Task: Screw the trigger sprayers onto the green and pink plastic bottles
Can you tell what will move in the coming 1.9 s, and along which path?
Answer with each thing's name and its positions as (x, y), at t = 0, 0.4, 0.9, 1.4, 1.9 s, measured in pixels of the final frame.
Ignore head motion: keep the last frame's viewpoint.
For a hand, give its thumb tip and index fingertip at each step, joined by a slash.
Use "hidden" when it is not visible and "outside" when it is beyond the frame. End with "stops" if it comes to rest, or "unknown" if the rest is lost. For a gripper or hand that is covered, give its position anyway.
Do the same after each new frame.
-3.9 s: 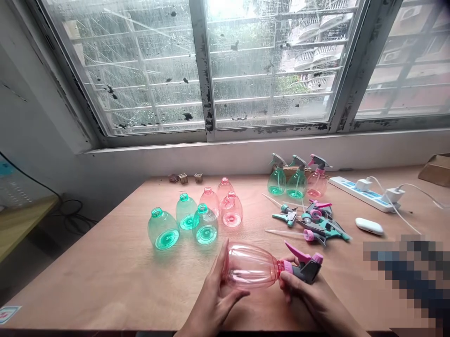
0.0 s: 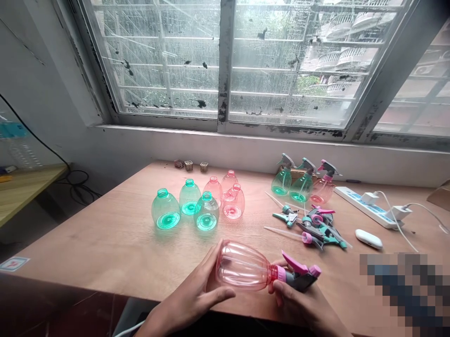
right hand: (275, 279)/(271, 274) (276, 279)/(272, 274) (275, 279)/(273, 284) (276, 280)/(272, 281) (276, 279)/(275, 290)

